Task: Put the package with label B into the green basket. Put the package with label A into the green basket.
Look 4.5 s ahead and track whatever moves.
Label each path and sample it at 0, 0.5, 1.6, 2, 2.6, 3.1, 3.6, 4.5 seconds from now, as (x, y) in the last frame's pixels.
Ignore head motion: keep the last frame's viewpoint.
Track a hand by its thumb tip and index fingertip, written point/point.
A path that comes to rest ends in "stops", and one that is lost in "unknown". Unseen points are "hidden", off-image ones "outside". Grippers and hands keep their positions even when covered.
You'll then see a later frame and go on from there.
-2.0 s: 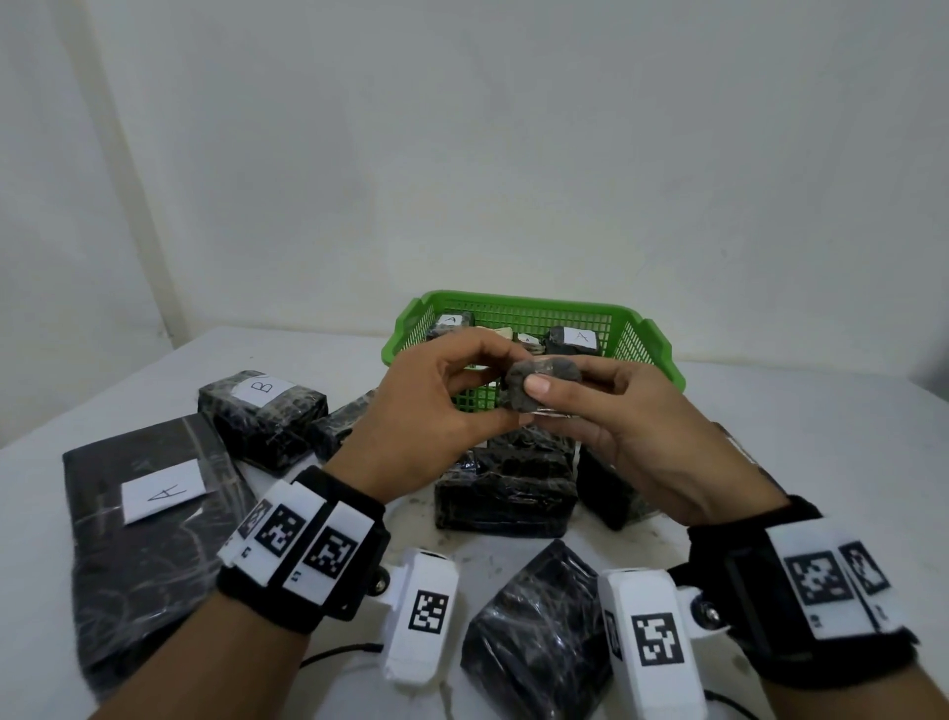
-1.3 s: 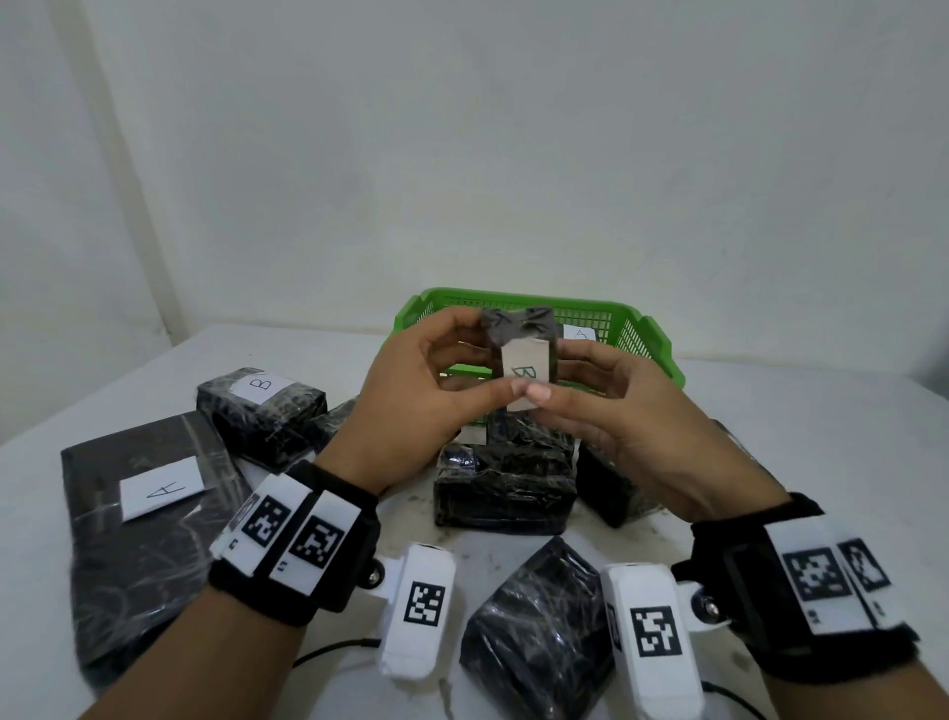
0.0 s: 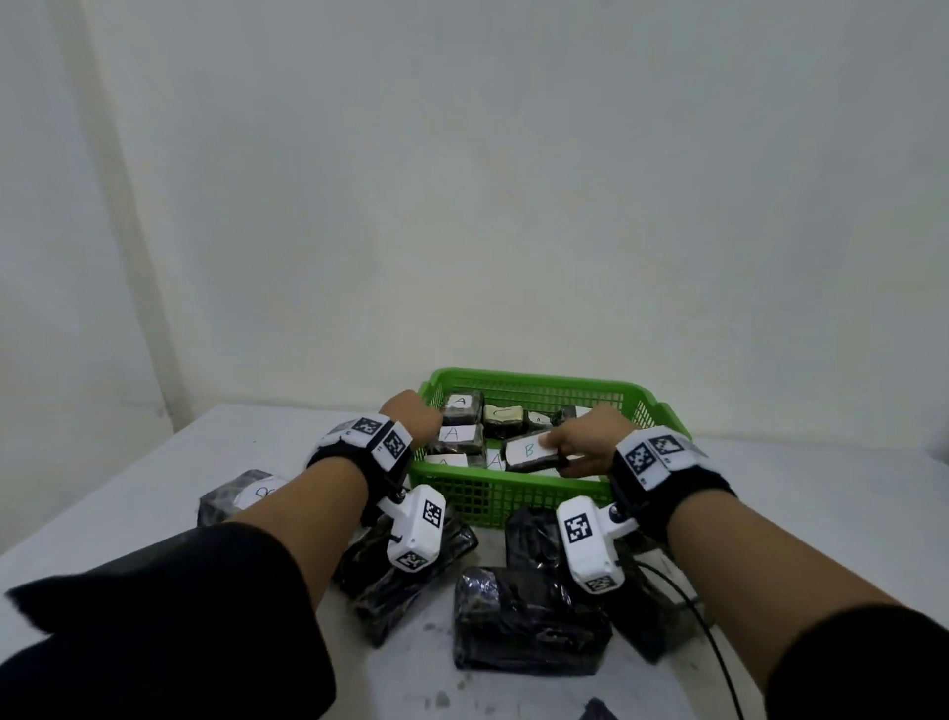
small black package labelled B: (534, 451) (530, 445) (505, 438) stops
medium black package labelled A: (596, 711) (596, 711) (596, 711) (596, 711) (596, 711) (596, 711) outside (541, 486)
left hand: (427, 422)/(424, 427) (425, 421)/(425, 420) (422, 421)/(417, 411) (423, 422)/(418, 412) (429, 405)/(417, 413) (577, 501)/(558, 445) outside (539, 516)/(521, 463)
right hand: (539, 441)/(553, 447) (544, 443)/(551, 440) (502, 449)/(522, 437) (506, 449)/(530, 437) (539, 413)/(552, 394) (609, 607)/(604, 502) outside/(590, 677) (565, 519)/(565, 460)

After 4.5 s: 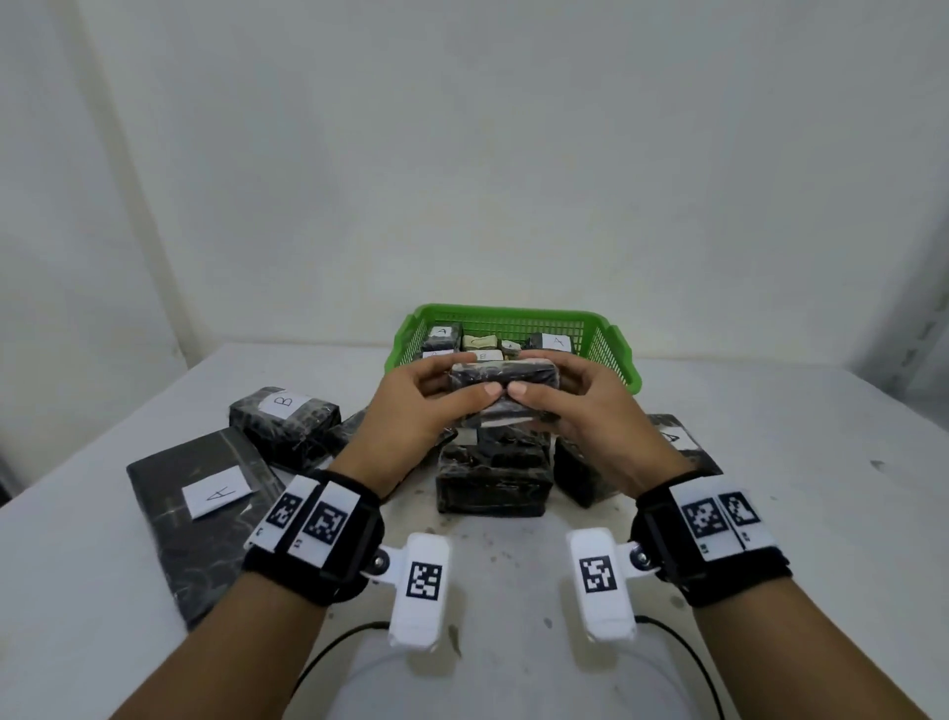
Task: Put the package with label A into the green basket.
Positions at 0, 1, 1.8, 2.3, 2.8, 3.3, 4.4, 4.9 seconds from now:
medium black package labelled A: (504, 389) (493, 387) (504, 413) (505, 400) (512, 406) (510, 395) (522, 404) (526, 396)
left hand: (490, 389)/(480, 358) (485, 421)/(463, 359) (488, 406)/(486, 380) (494, 436)/(485, 386) (491, 422)/(486, 376) (491, 423)/(479, 368) (499, 428)/(495, 391) (518, 432)/(509, 379)
right hand: (508, 390)/(516, 358) (530, 393)/(516, 389) (518, 412)/(522, 393) (516, 425)/(523, 378) (519, 425)/(527, 372) (524, 426)/(534, 364) (530, 410)/(537, 360) (532, 402)/(525, 377)

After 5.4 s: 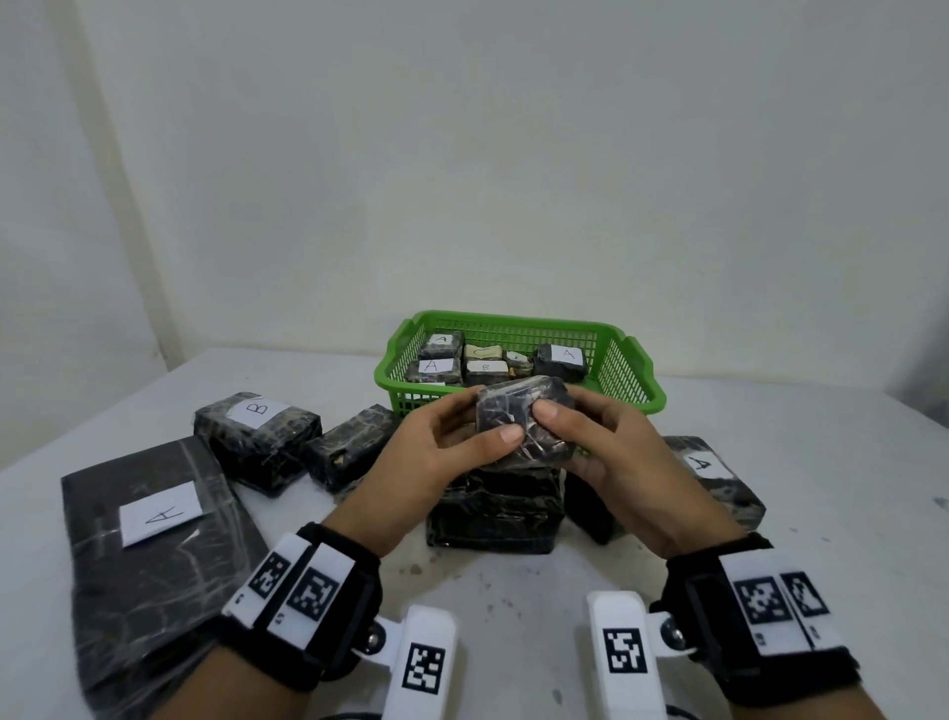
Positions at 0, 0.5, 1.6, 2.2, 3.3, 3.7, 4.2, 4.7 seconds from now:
medium black package labelled A: (523, 422) (518, 419) (522, 409) (528, 352) (494, 377) stops
left hand: (517, 435)/(503, 393) (517, 480)/(490, 364) (506, 455)/(486, 368) (525, 378)/(478, 323) (408, 344)/(404, 359) (410, 321)/(396, 344) (366, 289)/(340, 273) (222, 391)/(215, 348)
right hand: (536, 413)/(527, 389) (548, 408)/(522, 409) (531, 448)/(534, 371) (547, 365)/(531, 364) (512, 368)/(522, 379) (509, 351)/(533, 358) (434, 344)/(473, 295) (256, 454)/(324, 366)

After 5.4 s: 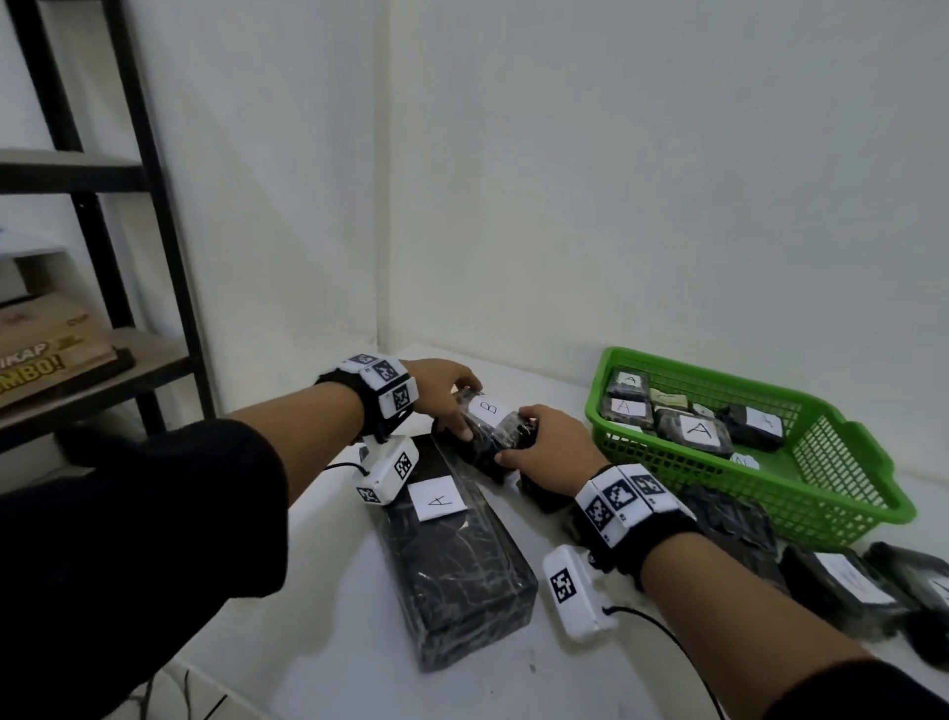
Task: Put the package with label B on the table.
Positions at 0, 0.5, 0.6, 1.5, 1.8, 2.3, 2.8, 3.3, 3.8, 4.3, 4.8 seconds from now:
larger black package labelled B: (488, 426) (633, 404) (685, 424) (813, 489) (812, 495) (802, 526) (791, 508) (797, 527) (802, 505) (814, 529) (810, 510)
left hand: (473, 433)/(479, 385) (641, 393)/(619, 365) (682, 420)/(656, 384) (784, 504)/(767, 445) (785, 524)/(761, 446) (784, 513)/(759, 463) (778, 529)/(751, 460) (779, 510)/(760, 459) (773, 528)/(748, 446) (786, 510)/(782, 477) (779, 520)/(773, 456)
right hand: (500, 456)/(521, 417) (661, 404)/(683, 360) (722, 427)/(733, 377) (855, 524)/(849, 456) (842, 551)/(857, 462) (839, 518)/(809, 498) (841, 527)/(821, 482) (845, 533)/(812, 482) (871, 539)/(850, 466) (851, 527)/(823, 496) (842, 544)/(839, 478)

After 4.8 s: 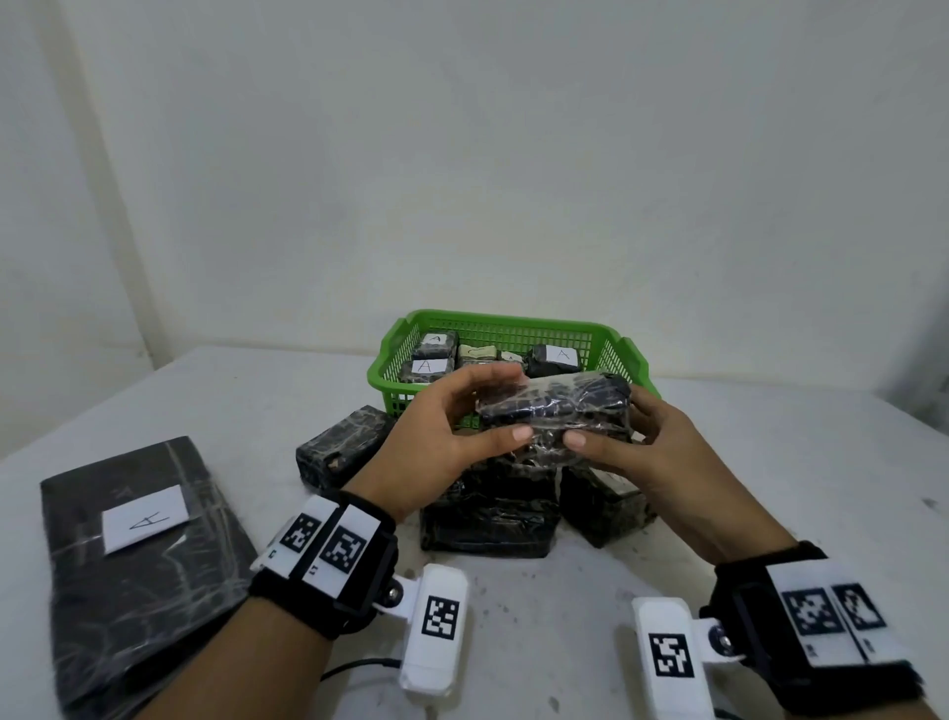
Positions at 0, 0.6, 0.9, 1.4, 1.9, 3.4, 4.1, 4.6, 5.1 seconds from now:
larger black package labelled B: (555, 416) (565, 410) (567, 413) (556, 413) (545, 431) (554, 416) (729, 395) (863, 436) (868, 450)
left hand: (523, 432)/(517, 370) (535, 457)/(531, 378) (546, 430)/(529, 368) (545, 447)/(512, 355) (539, 445)/(517, 358) (546, 422)/(544, 386) (721, 383)/(684, 379) (869, 420)/(842, 436) (868, 427)/(838, 440)
right hand: (570, 438)/(584, 380) (598, 406)/(563, 397) (585, 424)/(568, 391) (577, 439)/(567, 367) (582, 406)/(565, 374) (570, 417)/(563, 370) (749, 390)/(753, 378) (858, 413)/(858, 441) (865, 421)/(884, 442)

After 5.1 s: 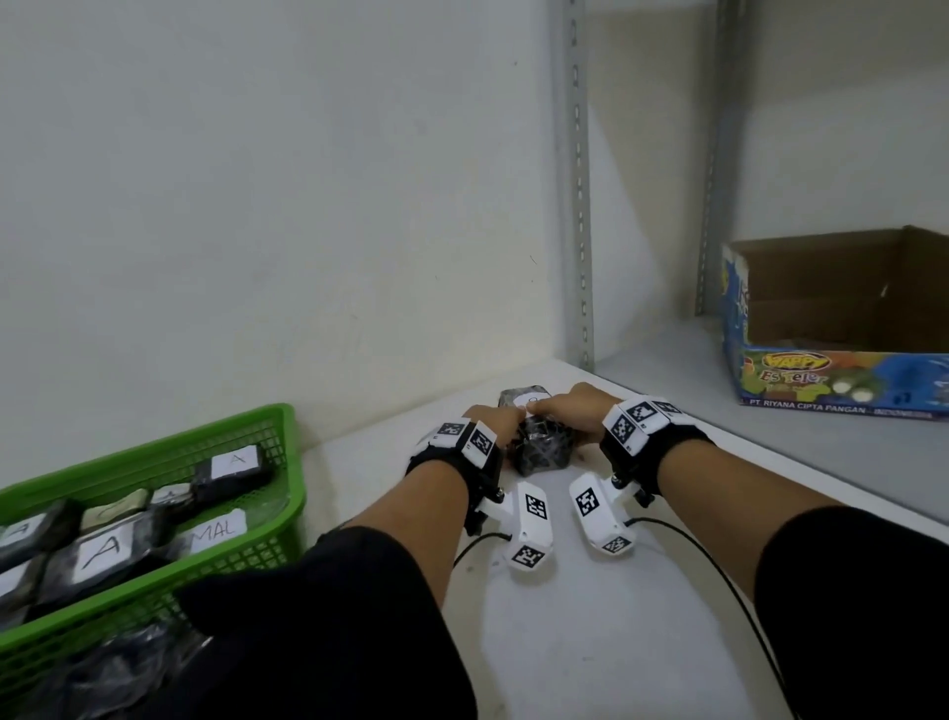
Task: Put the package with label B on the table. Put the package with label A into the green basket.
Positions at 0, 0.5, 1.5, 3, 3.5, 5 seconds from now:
left hand: (525, 412)/(517, 427) (418, 426)/(400, 443) outside outside outside outside
right hand: (522, 407)/(549, 412) (476, 388)/(518, 351) outside outside/(53, 631) (25, 694)/(95, 604) outside/(49, 627)

